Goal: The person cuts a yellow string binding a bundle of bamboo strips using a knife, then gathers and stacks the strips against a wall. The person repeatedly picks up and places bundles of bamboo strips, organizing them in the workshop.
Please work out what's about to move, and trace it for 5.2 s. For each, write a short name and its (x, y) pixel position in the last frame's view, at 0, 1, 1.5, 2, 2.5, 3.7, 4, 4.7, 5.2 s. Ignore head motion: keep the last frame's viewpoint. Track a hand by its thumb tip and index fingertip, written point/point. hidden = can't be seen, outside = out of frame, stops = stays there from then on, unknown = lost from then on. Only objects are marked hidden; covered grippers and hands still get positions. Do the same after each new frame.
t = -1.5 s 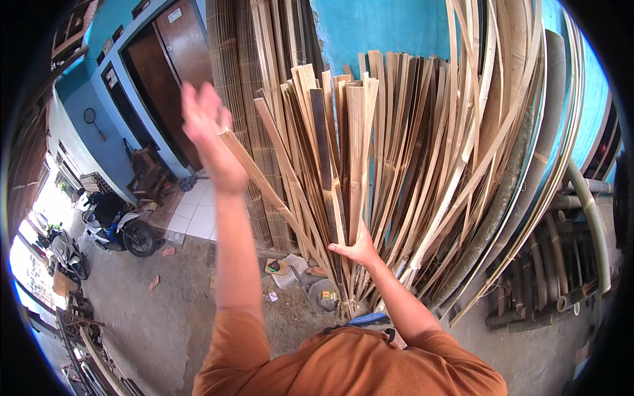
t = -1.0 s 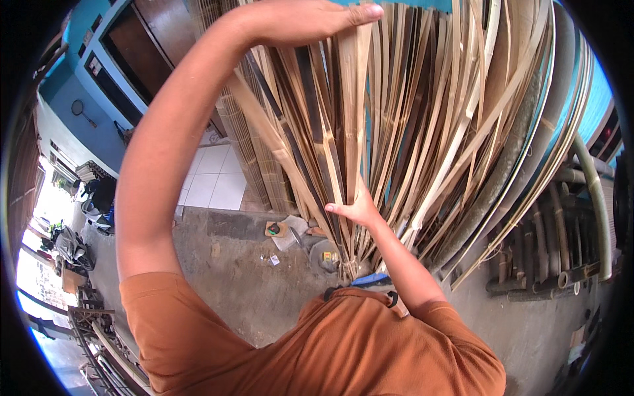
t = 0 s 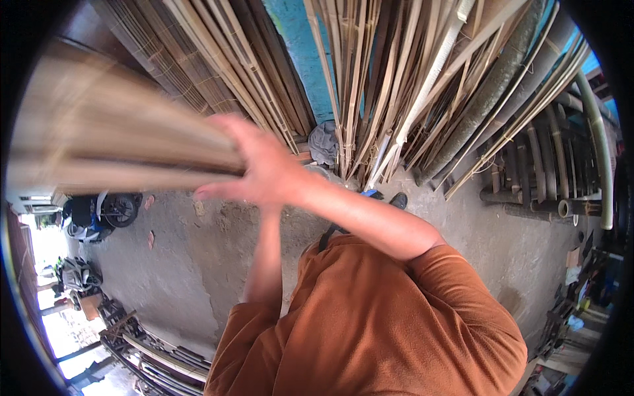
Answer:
short tied bundle of pale bamboo strips: (203, 153) (219, 265) (285, 271) (244, 275) (197, 280) (144, 269) (141, 266) (145, 257) (209, 239)
left hand: (294, 180)/(273, 150) (139, 302)/(135, 257) (251, 277)/(272, 254) (242, 269)/(255, 258) (189, 278)/(201, 270) (139, 277)/(143, 266) (137, 266)/(146, 260) (183, 315)/(190, 317) (162, 303)/(166, 303)
right hand: (210, 204)/(214, 118) (353, 255)/(346, 226) (407, 289)/(398, 252) (379, 301)/(375, 279) (289, 300)/(294, 280) (167, 253)/(177, 233) (151, 263)/(165, 251) (161, 262)/(166, 253) (145, 251)/(150, 245)

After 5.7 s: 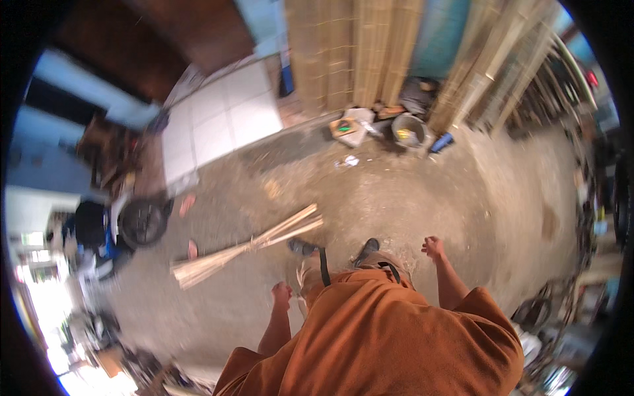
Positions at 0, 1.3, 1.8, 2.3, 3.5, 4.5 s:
tied bundle of long bamboo strips: hidden (470, 13) (441, 12) (448, 19) (477, 88) (423, 218)
left hand: (284, 281)/(288, 283) (445, 46)/(433, 46) outside/(452, 3) (467, 6)/(458, 7) (507, 61)/(481, 57) (383, 240)/(380, 228)
right hand: (425, 238)/(423, 239) (468, 40)/(481, 46) (461, 45)/(466, 43) (471, 54)/(471, 45) (502, 95)/(482, 79) (521, 155)/(492, 144)

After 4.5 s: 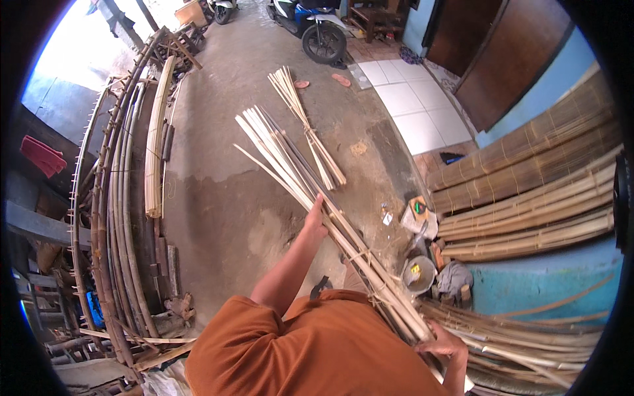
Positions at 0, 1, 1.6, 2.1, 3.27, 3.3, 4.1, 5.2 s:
tied bundle of long bamboo strips: (342, 233) (324, 104) (328, 118) (326, 127) stops
left hand: (320, 195)/(330, 199) (289, 74)/(290, 79) (247, 143)/(249, 149) (280, 120)/(280, 127) (416, 227)/(409, 224) (423, 233)/(417, 230) (538, 338)/(542, 326) (548, 329)/(554, 300)
right hand: (417, 350)/(425, 320) (340, 108)/(341, 110) (328, 105)/(338, 110) (336, 164)/(338, 167) (385, 306)/(381, 307) (393, 311)/(390, 312) (524, 357)/(524, 357) (515, 332)/(522, 335)

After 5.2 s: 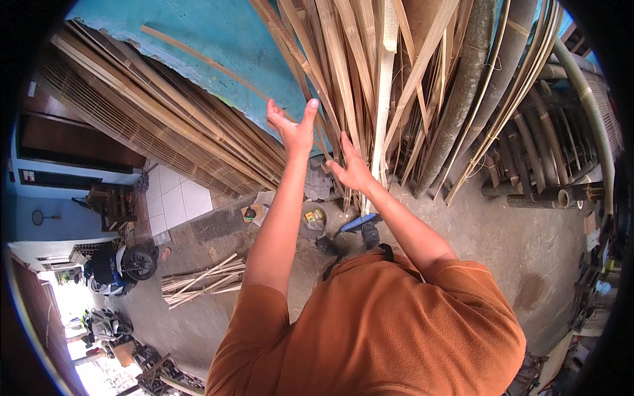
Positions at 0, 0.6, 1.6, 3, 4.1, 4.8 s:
wide loose bundle of flat bamboo slats: (327, 84) (327, 74) (330, 58) (295, 78) (326, 90) (309, 75)
left hand: (317, 103)/(272, 100) (316, 100)/(287, 87) (346, 99)/(317, 82) (315, 118)/(313, 107) (287, 101)/(261, 95) (328, 100)/(306, 87)
right hand: (330, 161)/(346, 132) (316, 154)/(345, 130) (322, 149)/(358, 135) (333, 161)/(344, 139) (325, 151)/(359, 129) (329, 157)/(355, 138)

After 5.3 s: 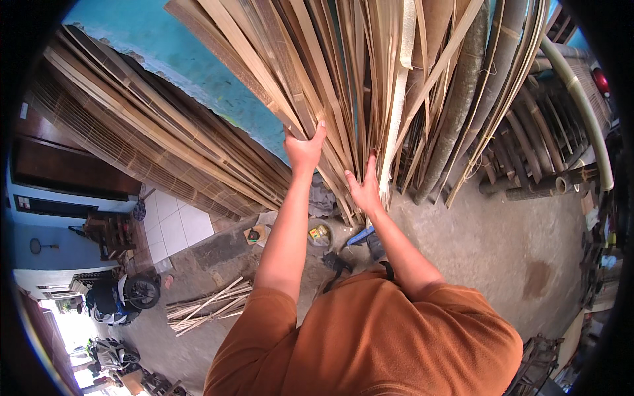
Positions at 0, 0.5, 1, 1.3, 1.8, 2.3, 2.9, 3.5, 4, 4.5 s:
wide loose bundle of flat bamboo slats: (297, 104) (269, 125) (248, 128) (238, 138) (234, 148) (215, 186) (219, 205) (223, 247) (230, 287) (242, 307)
tall tied bundle of bamboo slats: (362, 79) (362, 79) (307, 66) (288, 66) (249, 58) (321, 39) (333, 90) (357, 98) (384, 121) (384, 121)
left hand: (322, 124)/(304, 117) (304, 148)/(289, 141) (235, 157)/(263, 131) (253, 139)/(282, 131) (269, 134)/(296, 140) (250, 147)/(281, 162) (245, 152)/(279, 159) (229, 195)/(259, 196) (219, 234)/(248, 236) (211, 269)/(235, 258)
right hand: (348, 172)/(373, 155) (340, 150)/(360, 142) (330, 162)/(336, 156) (331, 163)/(329, 159) (328, 164)/(326, 166) (348, 138)/(343, 144) (337, 181)/(334, 188) (345, 137)/(350, 120) (310, 190)/(307, 173) (274, 294)/(265, 272)

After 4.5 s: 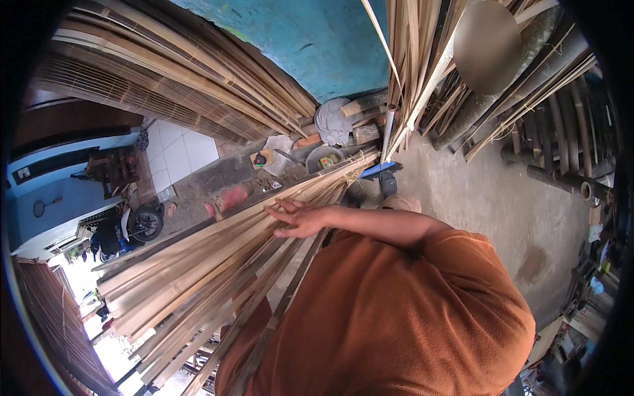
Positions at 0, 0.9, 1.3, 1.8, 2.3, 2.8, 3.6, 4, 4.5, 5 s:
wide loose bundle of flat bamboo slats: (243, 247) (280, 293) (302, 336) (331, 362) (311, 374) (282, 378) (212, 349) (192, 341) (177, 303) (171, 288)
left hand: (211, 204)/(238, 192) (251, 299)/(263, 283) (287, 344)/(286, 340) (321, 366)/(322, 370) (289, 384)/(296, 384) (260, 385)/(265, 385) (179, 350)/(187, 351) (165, 344)/(169, 345) (155, 313)/(155, 314) (152, 282)/(154, 280)
right hand: (278, 235)/(271, 208) (331, 209)/(320, 222) (338, 231)/(325, 241) (351, 270)/(337, 274) (325, 300)/(316, 302) (275, 313)/(271, 317) (205, 289)/(206, 288) (200, 292)/(199, 289) (197, 286)/(199, 280) (192, 277)/(194, 272)

